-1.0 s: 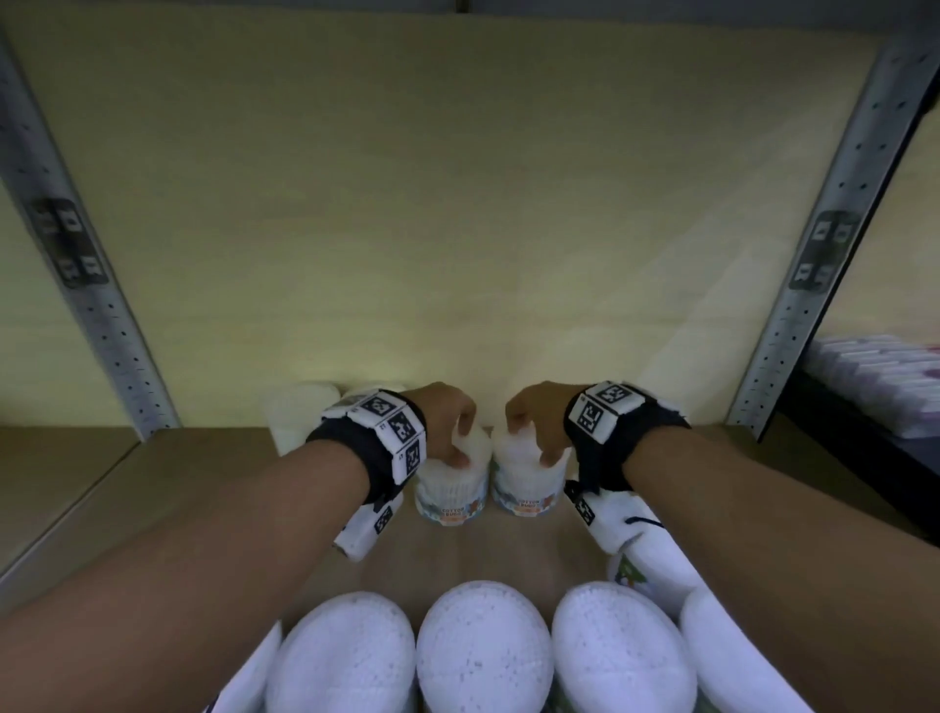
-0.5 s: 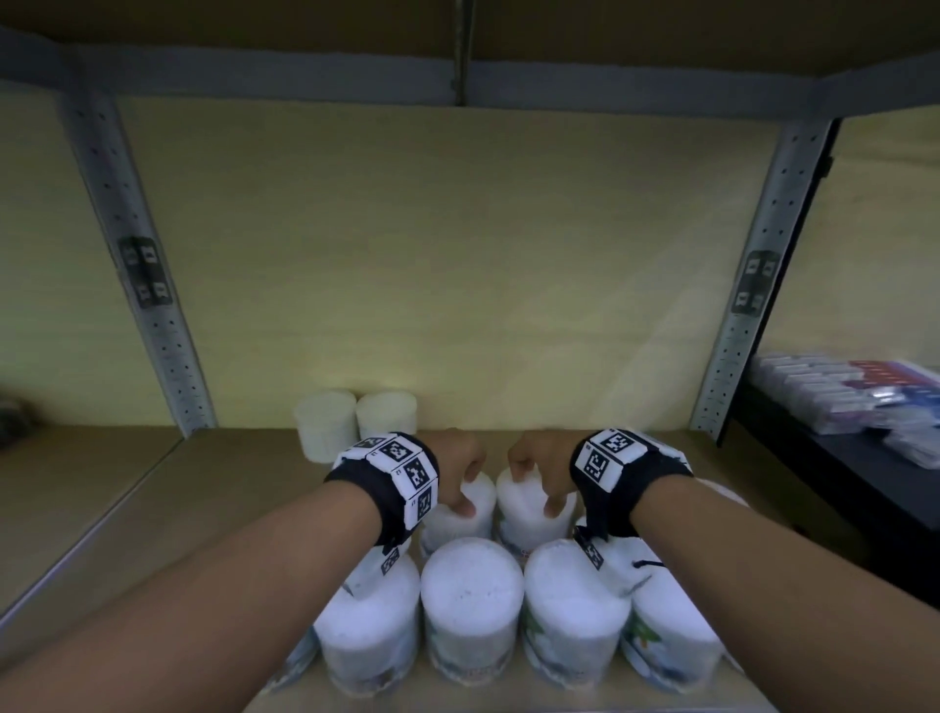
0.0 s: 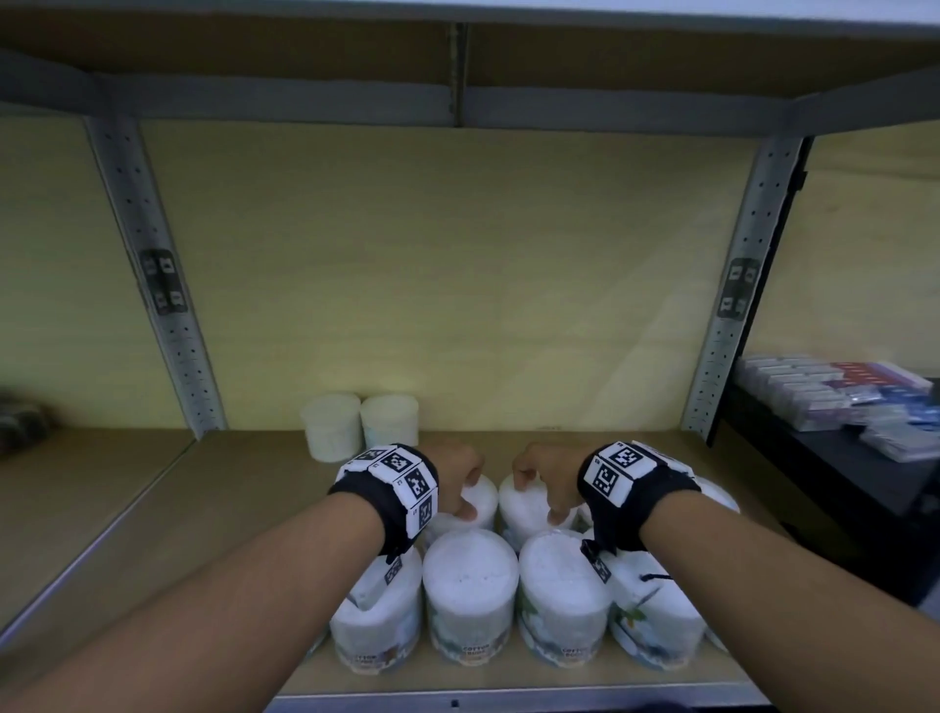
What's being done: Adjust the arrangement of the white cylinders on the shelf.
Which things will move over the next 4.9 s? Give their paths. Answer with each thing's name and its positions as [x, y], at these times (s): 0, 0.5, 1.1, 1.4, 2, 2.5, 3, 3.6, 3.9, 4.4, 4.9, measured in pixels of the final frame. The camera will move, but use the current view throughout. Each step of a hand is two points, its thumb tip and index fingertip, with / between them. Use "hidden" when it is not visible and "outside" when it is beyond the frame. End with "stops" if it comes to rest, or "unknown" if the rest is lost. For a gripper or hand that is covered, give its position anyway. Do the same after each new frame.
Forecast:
left hand: [472, 512]/[468, 478] [411, 458]/[423, 438] [330, 411]/[331, 392] [340, 409]/[338, 393] [342, 412]/[339, 396] [341, 411]/[339, 398] [341, 412]/[340, 398] [341, 413]/[341, 400] [341, 413]/[343, 399] [341, 412]/[344, 400] [352, 413]/[341, 401]
right hand: [556, 518]/[523, 484] [498, 459]/[500, 459] [384, 405]/[395, 396] [368, 412]/[393, 397] [379, 415]/[388, 394] [372, 403]/[386, 387] [387, 416]/[392, 394] [379, 414]/[390, 395] [387, 412]/[389, 398] [385, 418]/[397, 402] [387, 421]/[400, 404]

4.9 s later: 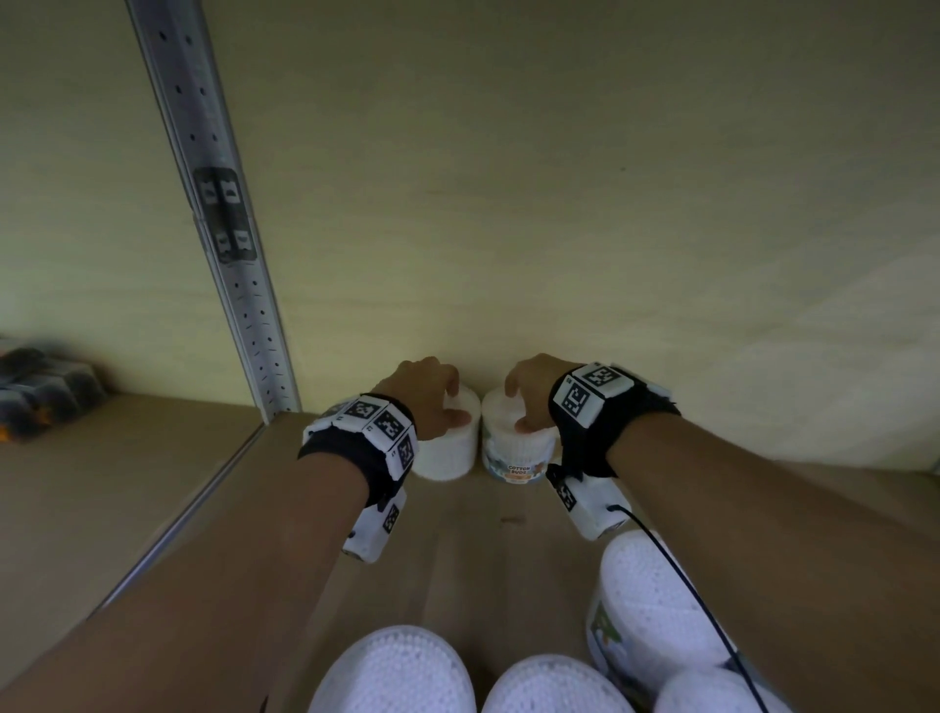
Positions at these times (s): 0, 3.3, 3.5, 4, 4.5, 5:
white cylindrical cotton swab tub: [446, 438] [428, 500] [418, 536] [418, 590] [416, 597] outside
white cylindrical cotton swab tub: [517, 440] [512, 509] [512, 543] [524, 606] [531, 617] outside
left hand: [469, 414]/[450, 394] [446, 481]/[437, 444] [440, 517]/[433, 471] [440, 588]/[432, 528] [442, 585]/[439, 527] [549, 614]/[530, 542]
right hand: [510, 426]/[523, 401] [514, 490]/[510, 448] [483, 530]/[506, 470] [522, 619]/[509, 541] [524, 598]/[524, 540] [703, 641]/[676, 596]

